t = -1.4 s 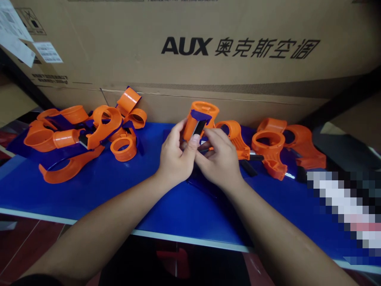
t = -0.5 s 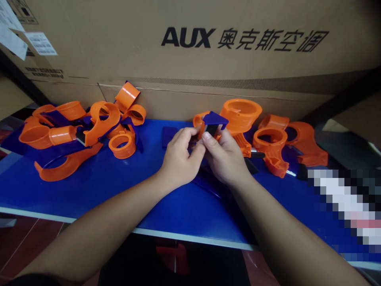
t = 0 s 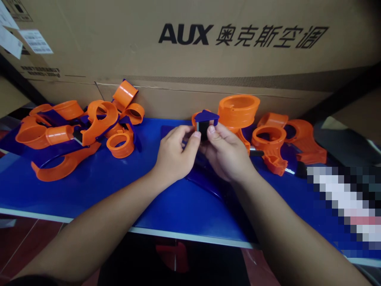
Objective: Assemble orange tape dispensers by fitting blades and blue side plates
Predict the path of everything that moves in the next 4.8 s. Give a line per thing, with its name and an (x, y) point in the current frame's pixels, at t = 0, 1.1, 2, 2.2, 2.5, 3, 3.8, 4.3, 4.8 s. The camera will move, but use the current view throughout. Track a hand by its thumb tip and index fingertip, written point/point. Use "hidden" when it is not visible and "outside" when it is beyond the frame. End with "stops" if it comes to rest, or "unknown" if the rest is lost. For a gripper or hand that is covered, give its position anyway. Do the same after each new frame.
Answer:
orange tape dispenser body: (233, 116) (201, 116) (203, 121) (203, 121) (202, 120) (200, 122) (204, 121) (212, 117) (212, 118)
small blue side plate: (206, 117) (195, 147) (194, 149) (182, 143) (169, 136) (169, 154) hidden hidden hidden
black roller: (204, 130) hidden (211, 146) (210, 147) (209, 147) (204, 149) (201, 147) (185, 155) (189, 163)
left hand: (197, 133)/(197, 132) (205, 147)/(198, 143) (206, 147)/(191, 150) (199, 138)/(188, 143) (175, 131)/(166, 138) (165, 149)/(161, 150) (196, 146)/(197, 143) (177, 154)/(180, 152) (185, 157)/(187, 149)
right hand: (207, 126)/(199, 123) (201, 144)/(197, 144) (214, 119)/(207, 139) unknown

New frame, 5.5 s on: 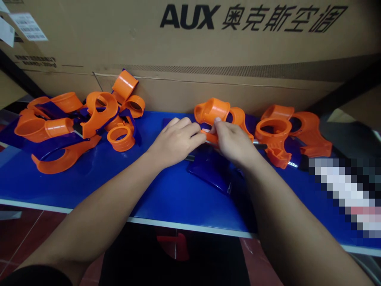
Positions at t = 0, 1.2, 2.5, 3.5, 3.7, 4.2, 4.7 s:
orange tape dispenser body: (214, 116) (225, 122) (233, 128) stops
black roller: (190, 158) (190, 158) (207, 164) (211, 165) (211, 165) hidden hidden
metal blade: (205, 131) (187, 145) hidden hidden hidden hidden hidden
curved blue cover plate: (167, 123) (167, 123) (196, 126) (198, 124) stops
large curved blue cover plate: (210, 172) (210, 172) (229, 176) (258, 178) (264, 178) stops
orange tape dispenser body: (121, 135) (121, 135) (121, 135) (121, 135) (119, 126) (117, 126) (140, 113)
curved blue cover plate: (136, 131) (136, 131) (136, 131) hidden hidden hidden (149, 111)
left hand: (201, 138)/(199, 140) (193, 163)/(177, 124) (218, 177)/(197, 128) (164, 131)/(148, 119) (141, 131)/(132, 129) (139, 129)/(135, 126) (153, 120)/(151, 117)
right hand: (214, 113)/(210, 135) (215, 135)/(217, 139) (226, 121)/(227, 112) (220, 122)/(220, 116) (216, 124)/(216, 117) (182, 147)/(181, 139) (198, 133)/(198, 121)

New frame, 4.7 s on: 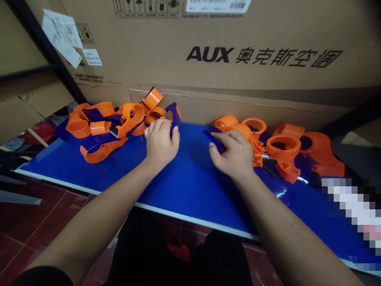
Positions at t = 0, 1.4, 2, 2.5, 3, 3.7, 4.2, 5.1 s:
orange tape dispenser body: (164, 122) (195, 125) (193, 142) (192, 118) (207, 116) (199, 113) (187, 119) (190, 129)
curved blue cover plate: (174, 121) (200, 121) (188, 126) (184, 109) (194, 109) (181, 110) (182, 124) (185, 147)
small blue side plate: (172, 107) (188, 106) hidden hidden hidden hidden hidden (199, 142)
left hand: (176, 128)/(173, 126) (196, 136)/(194, 131) (190, 122)/(185, 113) (177, 111)/(166, 115) (186, 124)/(182, 135) (195, 136)/(198, 127) (192, 138)/(190, 136) (185, 131)/(182, 133)
right hand: (213, 142)/(213, 132) (201, 123)/(201, 120) (200, 129)/(196, 125) (192, 125)/(198, 131) (192, 124)/(188, 121) (197, 122)/(191, 134) (191, 133)/(192, 145) (194, 130)/(190, 137)

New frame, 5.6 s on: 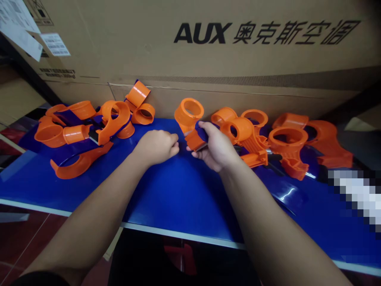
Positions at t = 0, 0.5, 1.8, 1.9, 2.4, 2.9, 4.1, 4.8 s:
orange tape dispenser body: (190, 122) (199, 119) (186, 122) (188, 123) (193, 124) (194, 124) hidden (200, 125)
curved blue cover plate: (177, 151) (183, 157) (164, 164) stops
small blue side plate: (202, 132) (200, 135) (189, 146) (188, 147) (167, 141) (168, 142) hidden hidden
black roller: hidden hidden hidden hidden (197, 144) (192, 145) (178, 144) (199, 164)
left hand: (175, 142)/(169, 145) (187, 160)/(181, 154) (191, 147)/(187, 143) (190, 145)/(186, 144) (169, 140)/(167, 139) (179, 145)/(174, 144) (177, 145)/(174, 143) (192, 145)/(190, 147)
right hand: (199, 121)/(190, 130) (199, 121)/(191, 130) (192, 139)/(194, 145) (192, 139)/(194, 145) (193, 136)/(190, 137) (191, 138)/(186, 136) unknown

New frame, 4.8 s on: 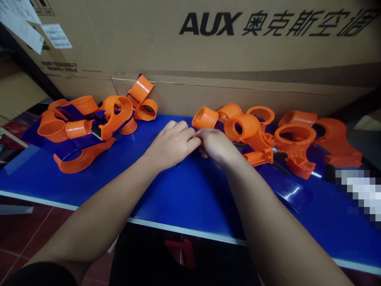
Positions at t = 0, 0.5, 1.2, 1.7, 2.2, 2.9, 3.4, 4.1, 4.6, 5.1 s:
orange tape dispenser body: (204, 122) (206, 129) (202, 130) (208, 136) (208, 136) (214, 137) (221, 139) (240, 144) stops
curved blue cover plate: (168, 160) (168, 160) (168, 160) (165, 161) (191, 166) (220, 168) (212, 165) (201, 161) hidden hidden
black roller: (202, 161) (222, 181) (222, 181) (222, 181) (222, 181) hidden hidden hidden hidden hidden
metal blade: hidden (198, 140) (179, 142) (178, 143) (188, 142) hidden hidden (195, 140) hidden hidden
orange tape dispenser body: (146, 110) (146, 110) (146, 110) (146, 110) (146, 110) (146, 110) (146, 110) (148, 105) (166, 92) (169, 91)
orange tape dispenser with blue cover: (141, 89) (141, 89) (141, 89) (141, 89) (141, 89) (141, 89) (141, 89) (141, 89) (128, 84) (133, 103)
left hand: (195, 142)/(193, 144) (189, 134)/(188, 137) (171, 139)/(172, 140) (169, 171)/(152, 133) (195, 194)/(178, 137) (229, 188)/(211, 132) unknown
right hand: (195, 132)/(193, 140) (206, 135)/(204, 141) (206, 145)/(207, 151) (222, 131)/(219, 140) (234, 113)/(223, 110) (226, 117)/(217, 113) (221, 120)/(212, 113) (209, 125)/(200, 120) (200, 130)/(191, 126) (196, 133)/(191, 127)

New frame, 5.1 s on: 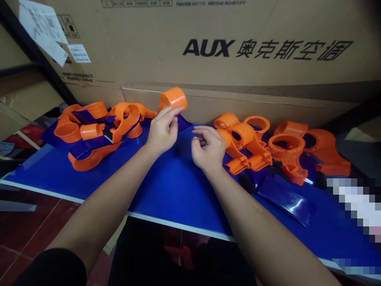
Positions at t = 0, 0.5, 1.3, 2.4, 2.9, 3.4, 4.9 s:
orange tape dispenser body: (173, 102) (178, 114) (187, 140) (191, 139) (186, 129) (196, 125) (188, 112)
curved blue cover plate: (184, 124) (185, 130) (192, 120) (197, 119) (201, 118) (174, 113) hidden
left hand: (176, 116)/(183, 109) (173, 117)/(177, 106) (175, 115)/(175, 111) (190, 132)/(187, 141) (187, 129)/(186, 133) (169, 122)/(168, 123) (195, 140)/(188, 124)
right hand: (196, 138)/(191, 133) (188, 139)/(190, 123) (190, 127)/(185, 137) (192, 127)/(192, 139) (187, 131)/(192, 145) (195, 128)/(202, 142) (217, 120)/(196, 123)

